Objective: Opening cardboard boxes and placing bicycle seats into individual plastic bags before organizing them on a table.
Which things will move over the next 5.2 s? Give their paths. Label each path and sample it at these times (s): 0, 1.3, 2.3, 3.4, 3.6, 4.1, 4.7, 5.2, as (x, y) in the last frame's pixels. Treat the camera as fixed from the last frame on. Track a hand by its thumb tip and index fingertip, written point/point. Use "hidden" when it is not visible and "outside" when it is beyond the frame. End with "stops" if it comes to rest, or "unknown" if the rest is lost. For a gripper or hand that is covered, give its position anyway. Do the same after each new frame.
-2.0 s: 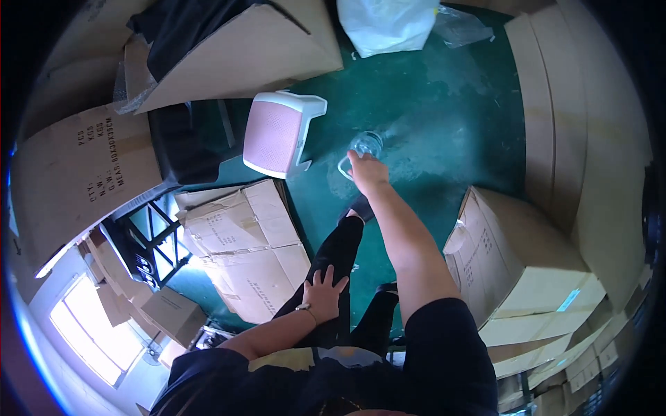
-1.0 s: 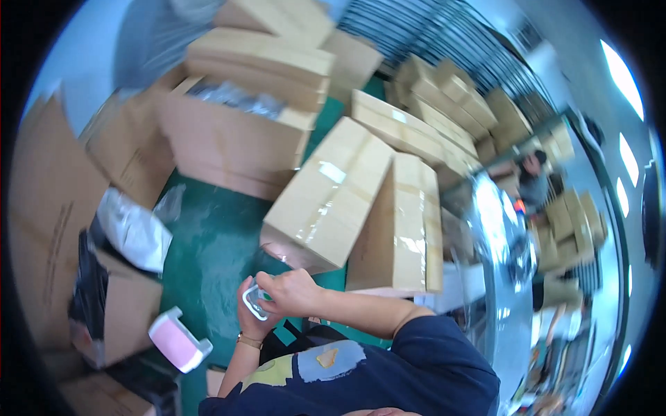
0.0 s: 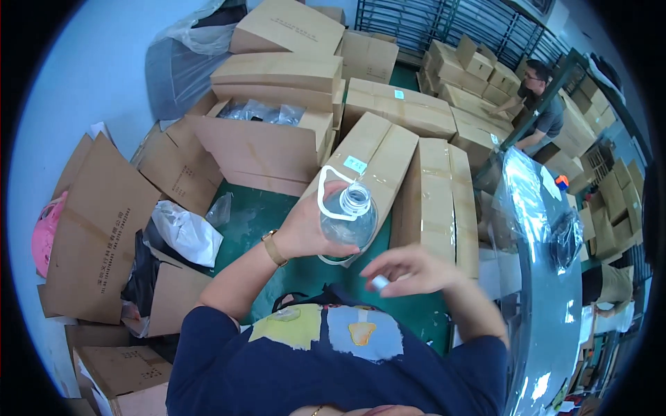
clear plastic water bottle: (348, 218) (427, 211) (432, 166) (409, 153) (391, 145) (333, 124) (259, 166) (178, 209)
left hand: (358, 255)/(353, 192) (436, 309)/(497, 249) (436, 257)/(558, 195) (395, 185)/(470, 88) (369, 177)/(401, 80) (319, 224)/(196, 52) (212, 245)/(138, 154) (200, 240)/(162, 187)
right hand: (383, 284)/(365, 265) (404, 148)/(393, 108) (412, 58)/(384, 36) (391, 44)/(361, 26) (370, 45)/(344, 29) (334, 49)/(307, 39) (276, 138)/(259, 121) (280, 217)/(267, 208)

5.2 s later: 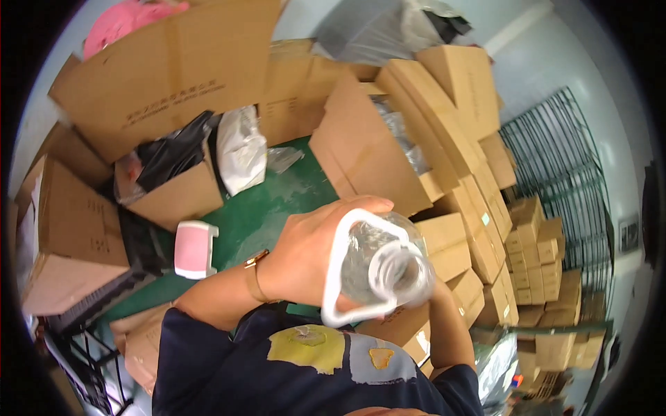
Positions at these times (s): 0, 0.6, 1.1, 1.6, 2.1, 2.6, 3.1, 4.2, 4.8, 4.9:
clear plastic water bottle: (383, 258) (314, 242) (323, 243) (292, 242) (262, 220) (232, 230) (241, 224) (248, 233) stops
small white bottle cap: hidden (326, 226) (339, 233) (308, 237) hidden hidden hidden hidden hidden hidden
large cardboard box of seats: hidden (432, 298) (432, 298) (432, 298) (432, 298) (432, 298) (432, 298) (447, 343) (438, 337) (434, 332)
left hand: (375, 308)/(385, 211) (311, 266)/(317, 216) (317, 266)/(323, 218) (300, 259)/(291, 224) (261, 225)/(259, 225) (223, 233)/(221, 233) (238, 238)/(242, 239) (425, 332)/(435, 315) (391, 326)/(405, 320) (394, 327)/(406, 320)
right hand: (388, 285)/(383, 265) (342, 238)/(328, 224) (332, 230)/(345, 226) (300, 238)/(309, 228) (266, 238)/(271, 230) (331, 348)/(334, 351) (325, 365)/(326, 366) (403, 353)/(404, 347) (434, 383)/(428, 383) (426, 372)/(424, 377)

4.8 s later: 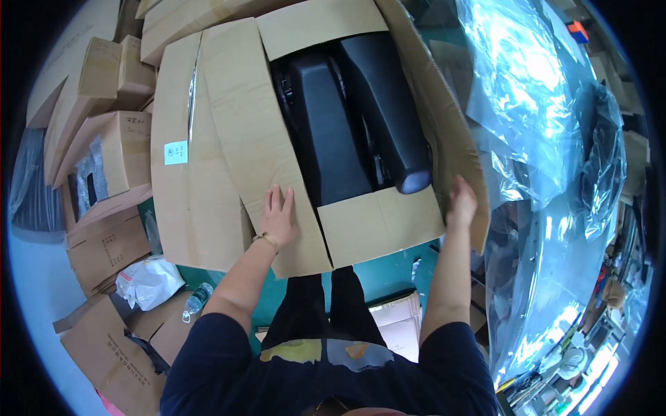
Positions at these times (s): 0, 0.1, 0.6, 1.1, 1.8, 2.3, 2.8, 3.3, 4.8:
large cardboard box of seats: (343, 151) (336, 146) (325, 128) stops
black bicycle seat: (387, 106) (389, 106) (386, 101) (380, 157) (491, 300) (556, 362) (545, 389) (534, 402) (550, 373)
left hand: (288, 223)/(290, 191) (287, 224)/(290, 192) (321, 202)/(316, 180) (337, 129)/(378, 142) (434, 211)/(450, 205) (558, 379)/(583, 346) (554, 404)/(580, 388) outside/(573, 407) (547, 364)/(564, 373)
right hand: (459, 177)/(457, 175) (431, 170)/(444, 169) (413, 148)/(426, 151) (378, 323)/(408, 297) (468, 369)/(474, 372) (509, 370)/(530, 358) (490, 379)/(507, 374) (499, 386)/(517, 383) (526, 374)/(519, 351)

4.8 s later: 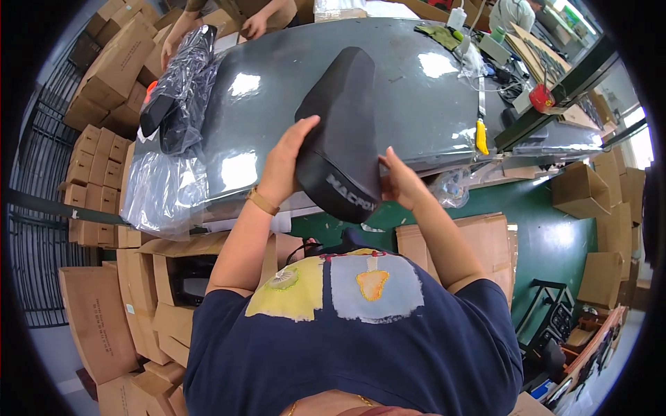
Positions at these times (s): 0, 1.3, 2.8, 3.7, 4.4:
black bicycle seat: (341, 133) (241, 151) (242, 118) (242, 118) (334, 109)
clear plastic bag: hidden (185, 193) (208, 172) (236, 130) (293, 81)
left hand: (314, 156)/(319, 121) (203, 192)/(196, 195) (185, 217)/(194, 216) (241, 136)/(229, 140) (306, 100)/(305, 95)
right hand: (391, 147)/(372, 159) (248, 110)/(226, 112) (184, 124)/(188, 124) (266, 92)/(267, 88) (382, 124)/(388, 131)

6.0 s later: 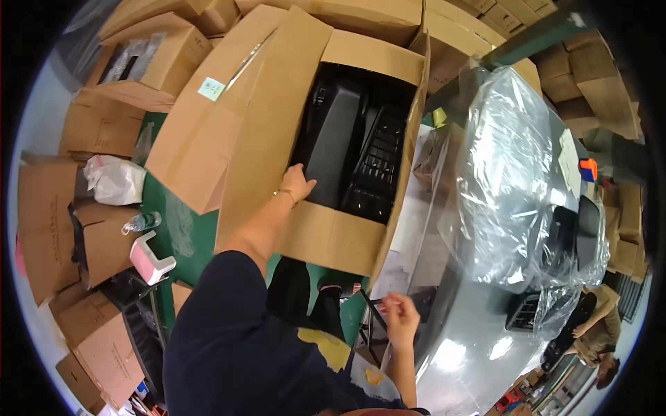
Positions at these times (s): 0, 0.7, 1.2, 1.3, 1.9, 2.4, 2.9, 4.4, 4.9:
black bicycle seat: (332, 144) (361, 107) (321, 55) (338, 75) outside (449, 367) (451, 349) (476, 373) (476, 373)
clear plastic bag: hidden hidden hidden hidden hidden hidden (497, 182) (513, 249) (542, 278)
left hand: (315, 183)/(303, 166) (340, 142)/(323, 130) (195, 56)/(232, 40) (203, 60)/(243, 43) (451, 405)/(457, 402) (434, 395)/(437, 394) (481, 251)/(479, 242) (488, 256)/(496, 240) (473, 213)/(479, 231)
right hand: (399, 299)/(399, 294) (362, 294)/(363, 284) (403, 316)/(407, 299) (420, 334)/(423, 317) outside (443, 381)/(440, 375) (448, 374)/(444, 374) (539, 265)/(544, 260) (557, 321)/(563, 324)

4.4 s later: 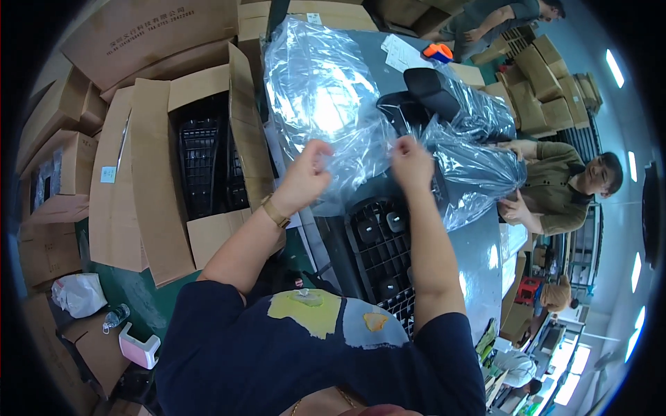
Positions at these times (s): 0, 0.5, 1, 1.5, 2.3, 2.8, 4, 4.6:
black bicycle seat: (383, 265) (383, 265) (383, 265) (383, 265) (378, 289) (378, 310) (416, 302) (465, 244)
clear plastic bag: (352, 151) (360, 149) (366, 179) (365, 173) (398, 235) (397, 235) (433, 307) (466, 206)
left hand: (324, 169)/(321, 153) (260, 145)/(274, 154) (357, 231)/(342, 213) (330, 183)/(324, 169) (365, 265)/(378, 256) (383, 281)/(391, 272) (352, 411)/(366, 412) (344, 300)/(350, 293)
right hand: (397, 149)/(402, 143) (422, 174)/(437, 174) (398, 211)/(400, 201) (409, 214)/(402, 216) (362, 372)/(367, 354) (360, 369)/(380, 346) (354, 351)/(380, 341) (449, 268)/(443, 263)

